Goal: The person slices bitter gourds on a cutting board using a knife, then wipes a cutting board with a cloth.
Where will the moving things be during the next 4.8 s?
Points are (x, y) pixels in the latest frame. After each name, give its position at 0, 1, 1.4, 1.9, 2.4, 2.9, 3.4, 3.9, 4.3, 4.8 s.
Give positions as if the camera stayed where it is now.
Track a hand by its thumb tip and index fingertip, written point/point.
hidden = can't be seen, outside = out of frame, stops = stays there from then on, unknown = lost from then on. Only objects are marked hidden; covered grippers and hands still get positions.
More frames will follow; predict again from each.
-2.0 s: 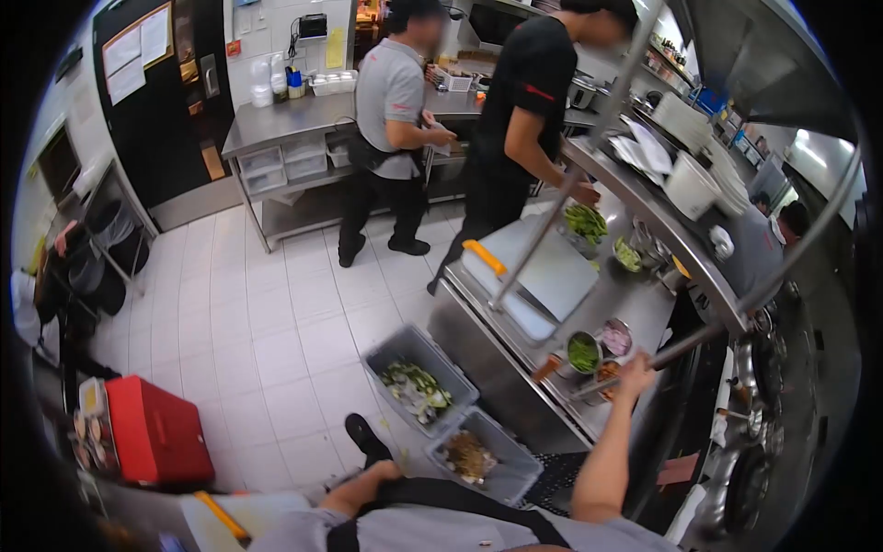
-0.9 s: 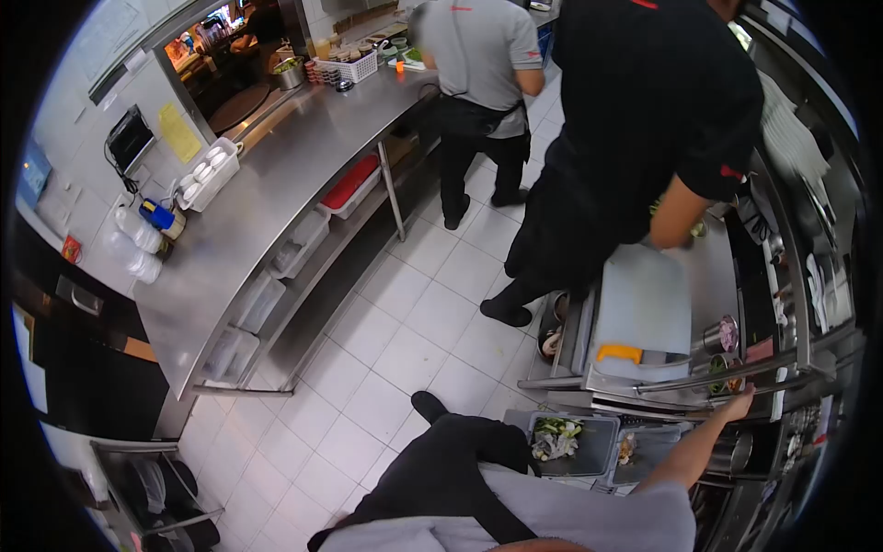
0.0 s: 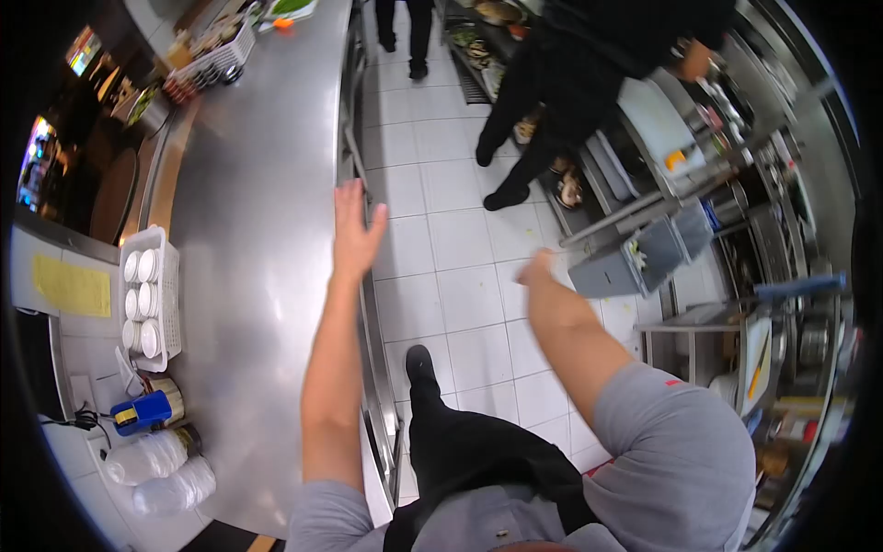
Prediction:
left hand: (383, 208)/(356, 181) (548, 427)/(589, 376) (534, 456)/(576, 392) (525, 505)/(561, 436) (476, 548)/(521, 507) (390, 490)/(405, 478) (319, 358)/(324, 352) (320, 341)/(327, 338) (310, 307)/(315, 304) (327, 310)/(331, 306)
right hand: (540, 242)/(533, 247) (687, 452)/(685, 424) (691, 469)/(690, 443) (690, 485)/(683, 465) (670, 512)/(658, 498) (657, 547)/(638, 551) unknown

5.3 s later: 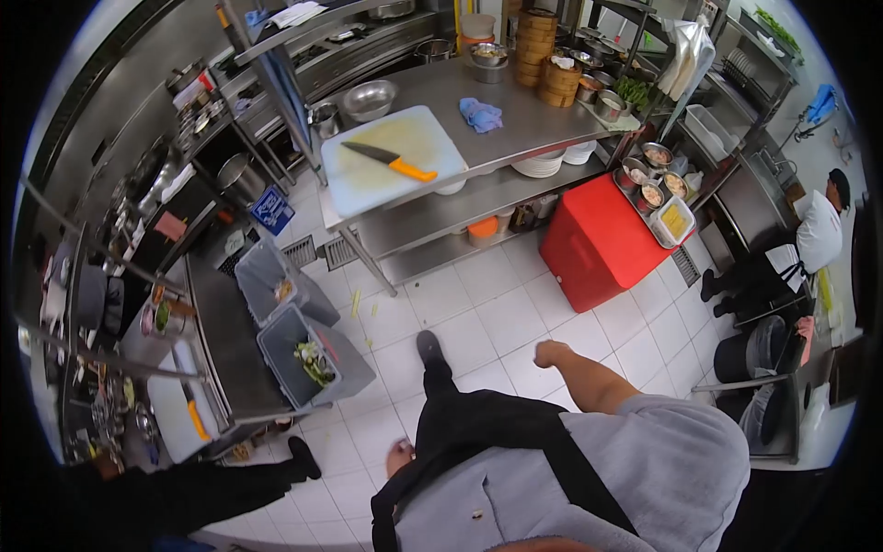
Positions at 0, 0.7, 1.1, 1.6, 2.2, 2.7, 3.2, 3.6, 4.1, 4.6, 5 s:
orange-handled chef's knife: (390, 160) (383, 155) (390, 176) (428, 173) (237, 375) (190, 390) (195, 361) stops
small blue wiping cloth: (480, 115) (475, 116) (469, 122) (411, 166) (388, 133) (442, 176) (385, 196) (309, 335) (300, 376) (256, 382) (261, 402)
left hand: (406, 444)/(402, 445) (418, 148)/(387, 152) (419, 176)/(401, 185) (449, 176)/(441, 187) (234, 388)/(222, 377) (177, 399)/(176, 393) (201, 400)/(211, 401) (495, 438)/(507, 437) (380, 476)/(383, 477) (149, 444)/(149, 443) (86, 335)/(88, 350)
right hand: (542, 360)/(541, 357) (472, 95)/(480, 82) (466, 117)/(462, 102) (426, 146)/(417, 146) (371, 104)/(376, 116) (418, 141)/(427, 162) (369, 177)/(364, 184) (280, 304)/(280, 327) (274, 356)/(268, 381) (235, 355)/(225, 375) (232, 377)/(241, 387)

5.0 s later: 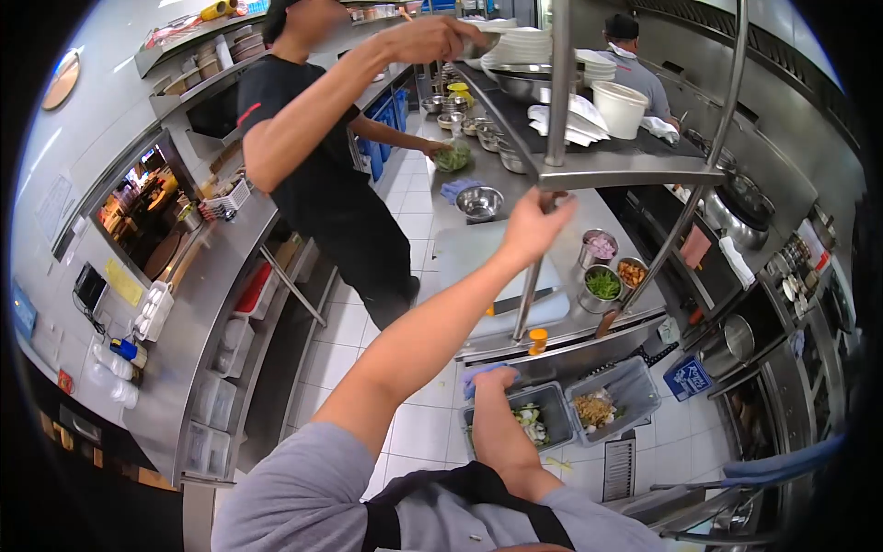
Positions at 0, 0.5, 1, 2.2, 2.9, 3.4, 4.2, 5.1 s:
small blue wiping cloth: (481, 377) (605, 352) (604, 359) outside hidden hidden hidden hidden
left hand: (577, 206)/(555, 198) (546, 198)/(545, 211) (554, 195)/(563, 210) (383, 475)/(381, 471) outside outside unknown
right hand: (512, 368)/(501, 367) (622, 347)/(613, 340) (621, 355)/(613, 355) (481, 550)/(468, 545) unknown

